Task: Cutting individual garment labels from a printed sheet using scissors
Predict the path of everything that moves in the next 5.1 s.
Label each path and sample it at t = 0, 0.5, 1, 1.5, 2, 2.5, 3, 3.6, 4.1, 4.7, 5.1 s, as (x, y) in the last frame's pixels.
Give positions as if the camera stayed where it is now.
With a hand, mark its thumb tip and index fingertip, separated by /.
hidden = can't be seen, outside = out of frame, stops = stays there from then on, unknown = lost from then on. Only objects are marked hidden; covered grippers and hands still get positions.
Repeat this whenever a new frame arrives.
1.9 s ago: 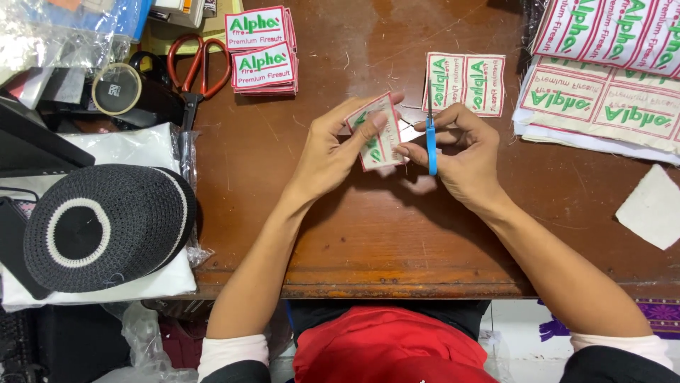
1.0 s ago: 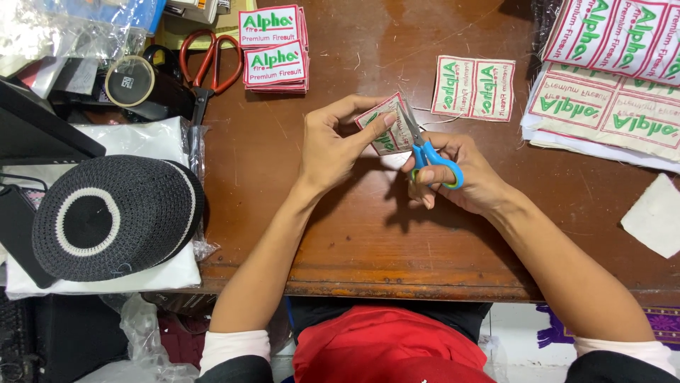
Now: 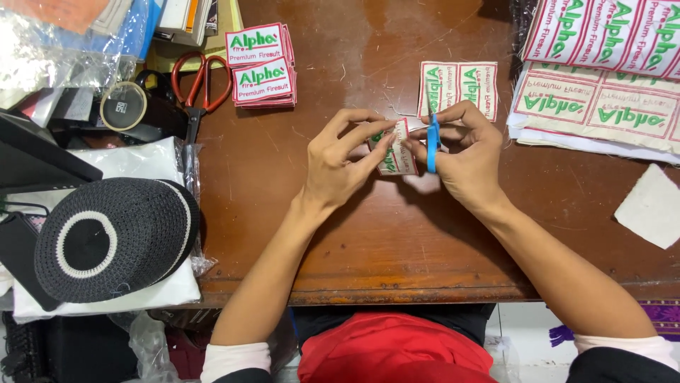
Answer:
blue-handled scissors: (433, 126) (419, 135) (436, 118) (416, 157) (396, 158) (416, 159) (463, 101) (469, 97) (423, 144) (403, 153) (401, 153)
single Alpha fabric label: (393, 148) (396, 154) (399, 146) (392, 133) (401, 130) (391, 122) (402, 138) (416, 124) (374, 133) stops
left hand: (390, 136)/(393, 125) (384, 136)/(385, 135) (384, 139)/(381, 131) (370, 124)/(369, 121) (373, 122)/(373, 120) (366, 114)/(366, 114) (378, 127)/(378, 126) (381, 154)/(371, 121) (368, 117)/(365, 98) (370, 128)/(369, 112) (368, 128)/(367, 113)
right hand: (406, 142)/(432, 121) (406, 150)/(426, 123) (409, 136)/(434, 114) (394, 191)/(411, 173) (386, 181)/(391, 185) (389, 182)/(406, 163) (421, 130)/(448, 112) (429, 115)/(466, 102) (405, 178)/(419, 158) (401, 189)/(405, 182) (398, 187)/(400, 180)

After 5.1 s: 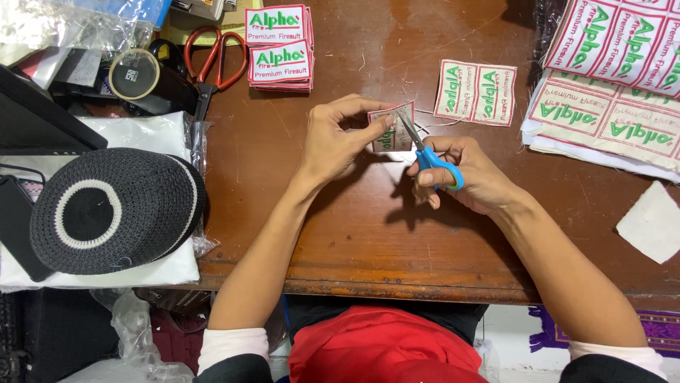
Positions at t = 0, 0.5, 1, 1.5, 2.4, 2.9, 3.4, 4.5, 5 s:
right hand: (415, 182)/(416, 176) (418, 181)/(413, 172) (418, 177)/(412, 174) (416, 176)/(411, 173) (414, 178)/(415, 171) (414, 176)/(411, 174) (423, 168)/(412, 163) (414, 175)/(405, 170) (414, 176)/(402, 169)

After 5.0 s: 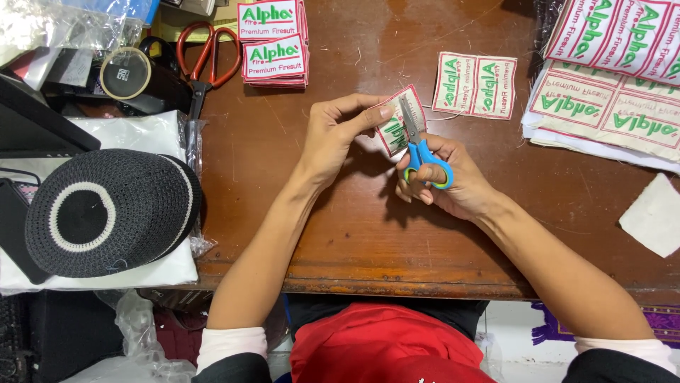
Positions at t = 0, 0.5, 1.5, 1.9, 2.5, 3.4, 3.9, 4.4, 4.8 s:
blue-handled scissors: (416, 141) (468, 112) (447, 129) (458, 122) (467, 124) (416, 145) (460, 120) (485, 94) (467, 107)
single Alpha fabric label: (399, 121) (394, 125) (418, 142) (423, 135) (407, 122) (404, 117) (411, 122) (432, 107) (396, 120)
left hand: (392, 109)/(393, 97) (395, 111)/(394, 97) (413, 132)/(414, 128) (409, 125)/(410, 120) (395, 115)/(395, 114) (394, 111)/(393, 107) (401, 113)/(400, 110) (390, 142)/(383, 105) (393, 107)/(393, 93)
right hand: (411, 173)/(400, 166) (429, 134)/(451, 119) (422, 138)/(450, 123) (427, 130)/(460, 117) (429, 152)/(452, 132) (401, 179)/(413, 171) (424, 133)/(460, 119) (446, 110)/(482, 98) (424, 132)/(453, 116)

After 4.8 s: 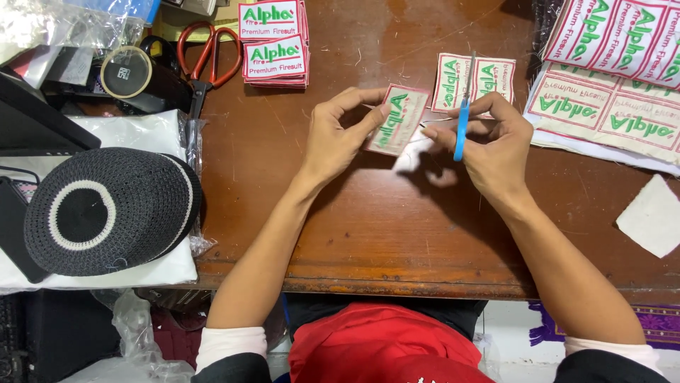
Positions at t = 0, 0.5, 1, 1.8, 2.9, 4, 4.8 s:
blue-handled scissors: (465, 107) (421, 144) (420, 144) (417, 144) (417, 143) (463, 117) (454, 127)
single Alpha fabric label: (395, 120) (376, 127) (374, 129) (373, 130) (379, 131) (406, 132) (406, 134)
left hand: (392, 107)/(392, 93) (385, 110)/(391, 96) (381, 115)/(391, 99) (380, 113)/(389, 102) (385, 112)/(395, 99) (409, 125)/(414, 110) (409, 124)/(410, 120)
right hand: (423, 132)/(451, 116) (410, 178)/(417, 172) (409, 175)/(417, 173) (413, 179)/(408, 171) (409, 177)/(404, 166) (426, 130)/(459, 118) (430, 134)/(459, 120)

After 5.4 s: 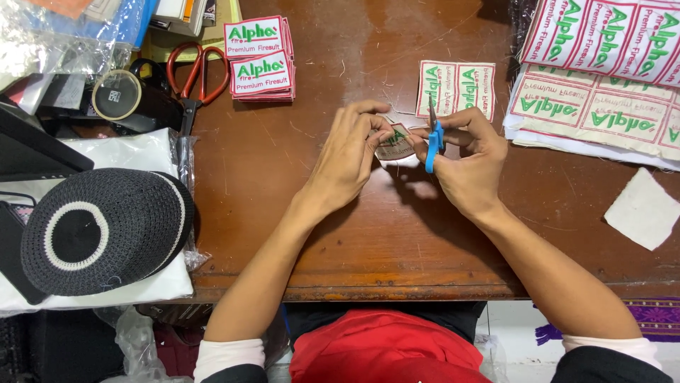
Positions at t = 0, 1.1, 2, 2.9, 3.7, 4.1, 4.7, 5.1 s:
blue-handled scissors: (433, 132) (400, 151) (462, 108) (444, 113) (401, 148) (414, 121) (382, 152) (386, 152)
single Alpha fabric label: (393, 143) (382, 126) (412, 113) (368, 113) (391, 123) (359, 95) (354, 96) (371, 102)
left hand: (385, 132)/(385, 132) (366, 116)/(374, 119) (373, 122)/(377, 126) (371, 123)/(352, 81) (398, 134)/(393, 139) (357, 110)/(352, 77) (357, 111)/(321, 56) (365, 119)/(357, 90)
right hand: (411, 138)/(439, 123) (387, 183)/(397, 176) (427, 117)/(461, 104) (410, 140)/(441, 132) (407, 158)/(410, 139) (400, 151)/(406, 125) (380, 186)/(375, 171) (377, 187)/(381, 167)

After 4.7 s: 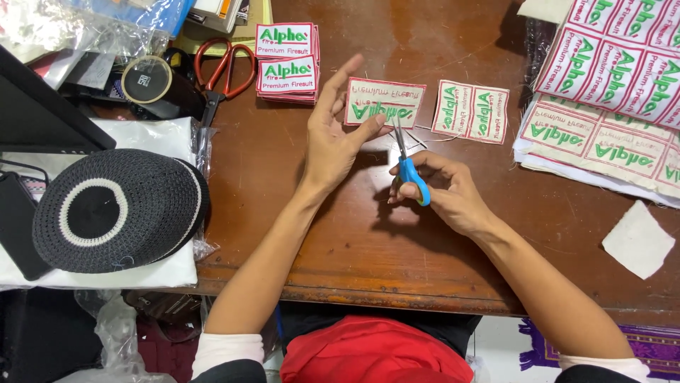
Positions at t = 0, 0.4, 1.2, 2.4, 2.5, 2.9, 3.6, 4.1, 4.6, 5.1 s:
blue-handled scissors: (405, 159) (407, 160) (406, 159) (408, 157) (407, 156) (408, 156) (468, 122) (455, 124) (439, 141) (462, 124)
single Alpha fabric label: (385, 103) (398, 110) (406, 107) (405, 102) (404, 102) (411, 101) (409, 106) (411, 144) (419, 163) (433, 152)
left hand: (386, 117)/(358, 63) (391, 126)/(385, 98) (384, 113)/(382, 100) (388, 117)/(387, 102) (386, 116)/(385, 100) (389, 115)/(387, 101) (391, 116)/(386, 100) (405, 132)/(411, 104) (417, 145)/(423, 119) (418, 148)/(423, 139)
right hand: (400, 191)/(394, 177) (395, 192)/(400, 174) (398, 192)/(399, 185) (406, 182)/(400, 177) (404, 184)/(399, 179) (402, 188)/(396, 172) (434, 144)/(454, 129) (428, 148)/(445, 121) (414, 163)/(430, 137) (429, 149)/(443, 135)

